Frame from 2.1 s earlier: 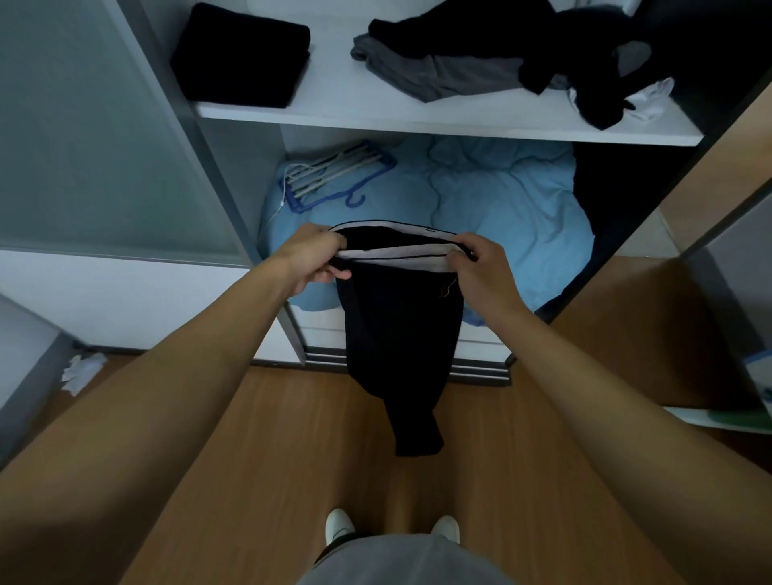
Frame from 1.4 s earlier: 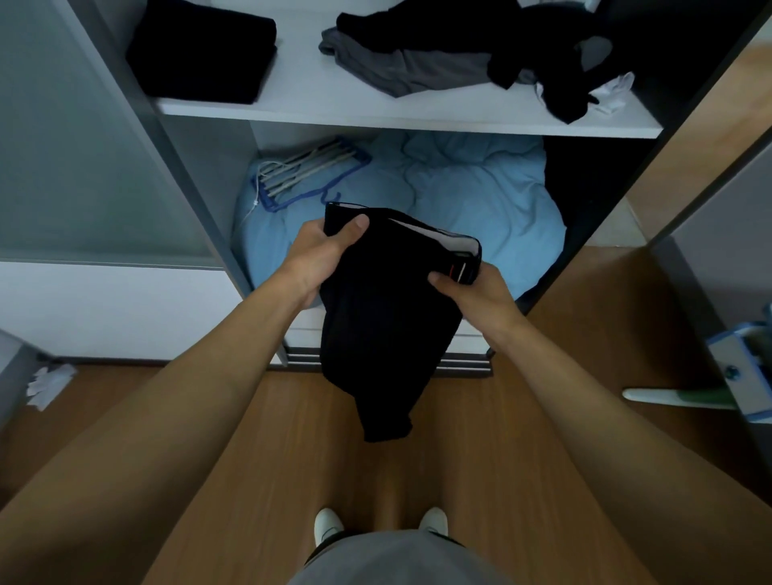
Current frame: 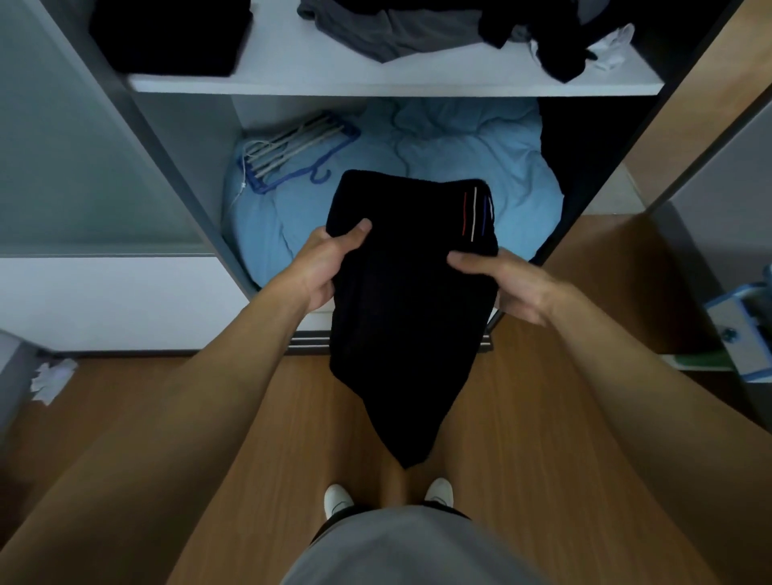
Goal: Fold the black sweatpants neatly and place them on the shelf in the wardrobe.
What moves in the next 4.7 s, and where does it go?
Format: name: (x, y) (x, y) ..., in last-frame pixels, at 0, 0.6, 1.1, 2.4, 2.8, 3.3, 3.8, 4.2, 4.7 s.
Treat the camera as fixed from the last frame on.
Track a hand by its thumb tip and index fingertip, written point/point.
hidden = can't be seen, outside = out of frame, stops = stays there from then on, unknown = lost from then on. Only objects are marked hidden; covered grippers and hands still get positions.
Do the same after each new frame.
black sweatpants: (410, 302) (417, 306) (419, 324) (430, 332) (411, 323) (409, 316) (402, 310) (392, 305) (390, 322)
left hand: (373, 223)/(382, 231) (384, 266)/(391, 259) (387, 263)/(387, 270) (368, 275)/(378, 275) (376, 282)/(380, 273) (364, 263)/(368, 261) (350, 263)/(356, 230) (336, 263)/(330, 228) (334, 267)/(332, 242)
right hand: (447, 257)/(433, 258) (480, 232)/(464, 239) (472, 253)/(459, 258) (477, 273)/(460, 275) (460, 288)/(452, 277) (461, 280)/(456, 280) (467, 266)/(475, 245) (453, 263)/(438, 244) (445, 279)/(430, 264)

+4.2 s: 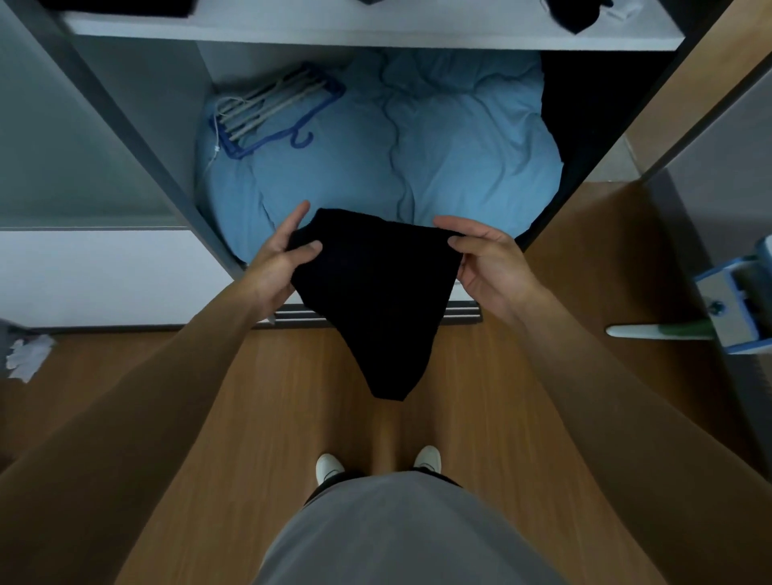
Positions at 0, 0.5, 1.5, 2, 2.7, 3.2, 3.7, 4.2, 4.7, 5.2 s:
black sweatpants: (381, 289) (379, 307) (381, 331) (375, 332) (390, 339) (411, 320) (422, 341) (388, 302) (394, 327) (375, 328)
left hand: (320, 243)/(312, 202) (317, 247)/(315, 219) (322, 263)/(332, 240) (317, 264)/(336, 260) (341, 293)/(335, 288) (343, 273)/(341, 243) (380, 282)/(387, 277) (355, 233)/(360, 239) (329, 275)/(342, 270) (343, 259)/(353, 259)
right hand: (448, 244)/(432, 223) (440, 261)/(423, 244) (450, 276)/(431, 264) (416, 295)/(416, 273) (440, 289)/(447, 289) (445, 254)/(427, 249) (467, 247)/(443, 248) (429, 300)/(427, 280) (428, 254)/(405, 258) (424, 281)/(414, 285)

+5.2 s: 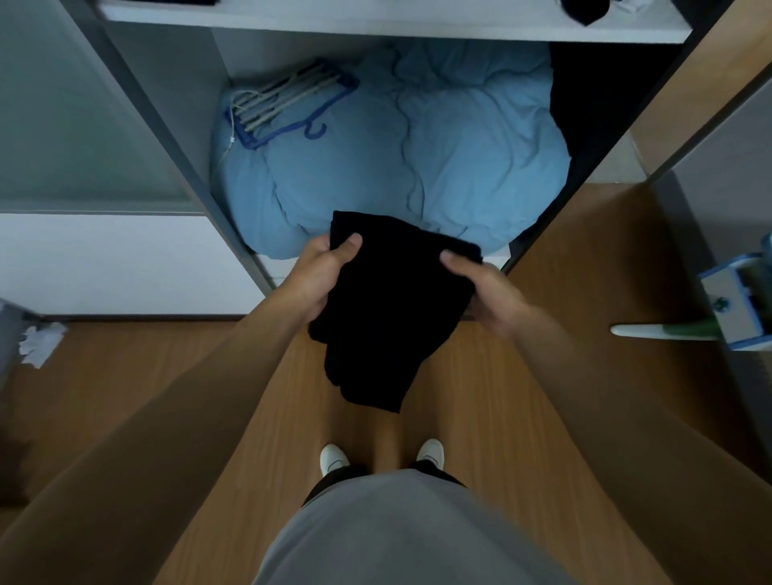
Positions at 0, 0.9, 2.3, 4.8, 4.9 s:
black sweatpants: (388, 302) (387, 305) (442, 320) outside outside
left hand: (359, 235)/(369, 235) (340, 285)/(353, 270) (412, 307)/(405, 254) outside outside
right hand: (437, 256)/(427, 261) (434, 287)/(430, 273) (479, 277)/(484, 283) unknown

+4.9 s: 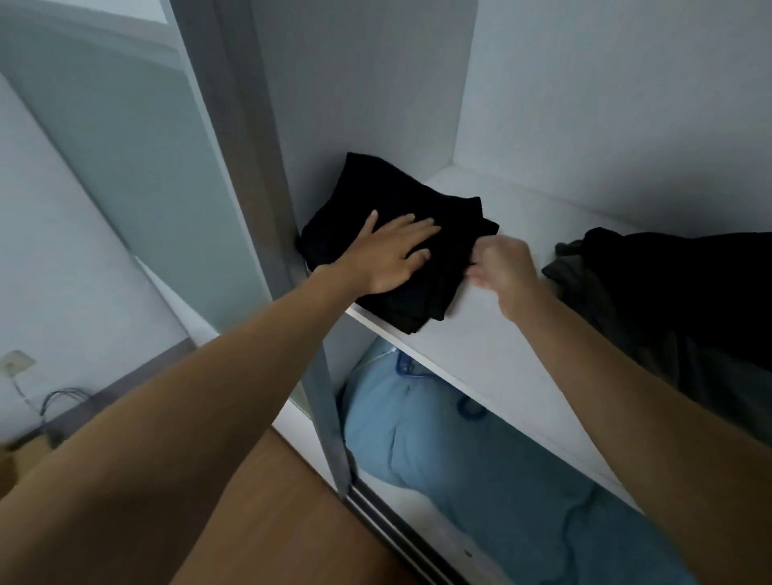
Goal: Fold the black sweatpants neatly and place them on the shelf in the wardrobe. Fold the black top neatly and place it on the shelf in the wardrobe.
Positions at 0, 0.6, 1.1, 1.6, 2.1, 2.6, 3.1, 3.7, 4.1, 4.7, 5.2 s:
black top: (694, 287) (694, 287) (694, 287) (694, 287) outside outside outside outside outside hidden outside
left hand: (425, 247)/(436, 221) (429, 219)/(428, 195) (428, 230)/(432, 212) (630, 305)/(656, 296) (760, 371)/outside outside outside outside outside outside outside
right hand: (475, 248)/(466, 244) (465, 242)/(458, 243) (481, 246)/(481, 260) (759, 353)/(740, 356) outside outside outside outside outside/(740, 567) outside outside

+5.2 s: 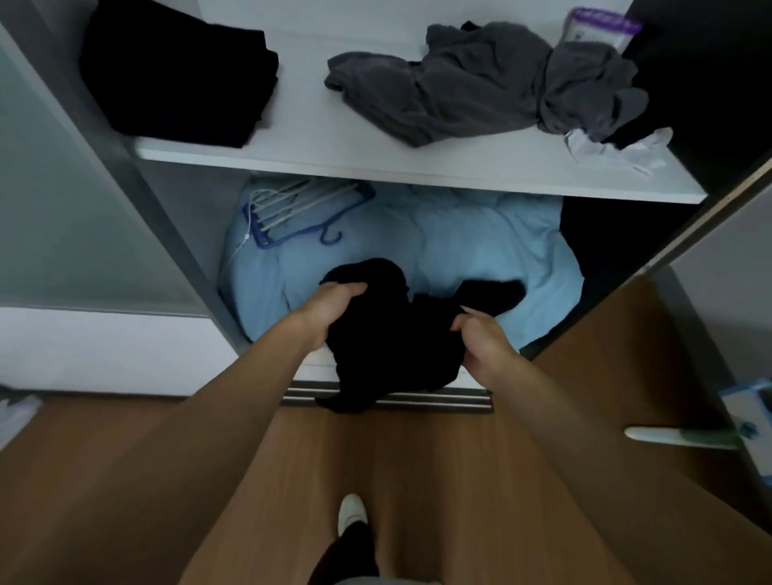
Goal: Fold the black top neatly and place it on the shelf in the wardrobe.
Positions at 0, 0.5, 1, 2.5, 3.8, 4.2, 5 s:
black top: (398, 335) (497, 455) outside (472, 510) (496, 578) (463, 559) (438, 554)
left hand: (368, 284)/(367, 291) (432, 431)/(416, 424) (507, 504)/(553, 511) (406, 437)/(404, 443) (439, 505)/(473, 511) (425, 514)/(445, 470) (410, 486)/(414, 481)
right hand: (452, 334)/(433, 310) (544, 400)/(576, 422) (569, 464)/(539, 475) (521, 395)/(523, 413) (505, 478)/(460, 454) (507, 486)/(472, 525) (483, 457)/(475, 457)

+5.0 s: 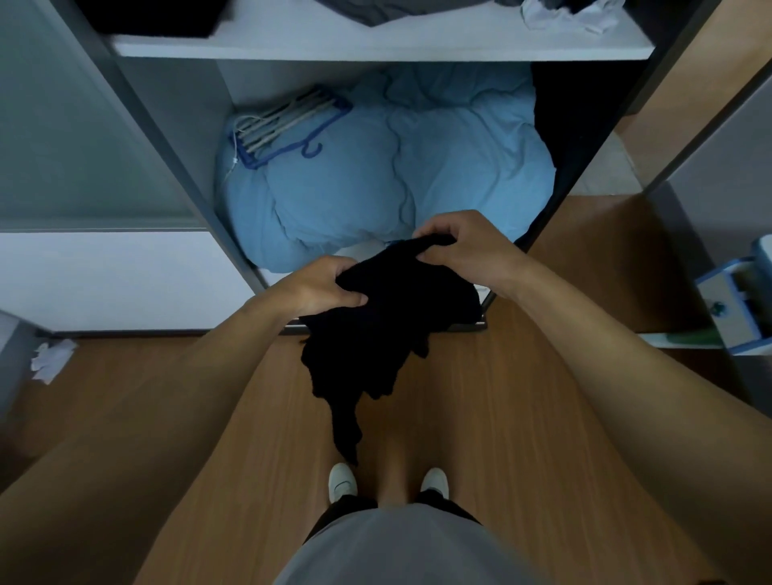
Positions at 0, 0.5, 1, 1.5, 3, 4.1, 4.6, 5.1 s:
black top: (384, 316) (421, 296) (405, 315) (371, 328) (375, 337) (403, 336) (404, 328) (400, 344)
left hand: (371, 300)/(372, 289) (366, 284)/(352, 313) (380, 259)/(382, 262) (387, 262)/(378, 263) (323, 296)/(298, 301) (403, 242)/(416, 258) (418, 272)/(421, 252) (402, 275)/(422, 256)
right hand: (421, 254)/(414, 253) (469, 217)/(451, 203) (488, 254)/(472, 247) (399, 255)/(401, 268) (465, 288)/(472, 294) (419, 256)/(420, 276) (416, 249)/(420, 274) (426, 273)/(423, 241)

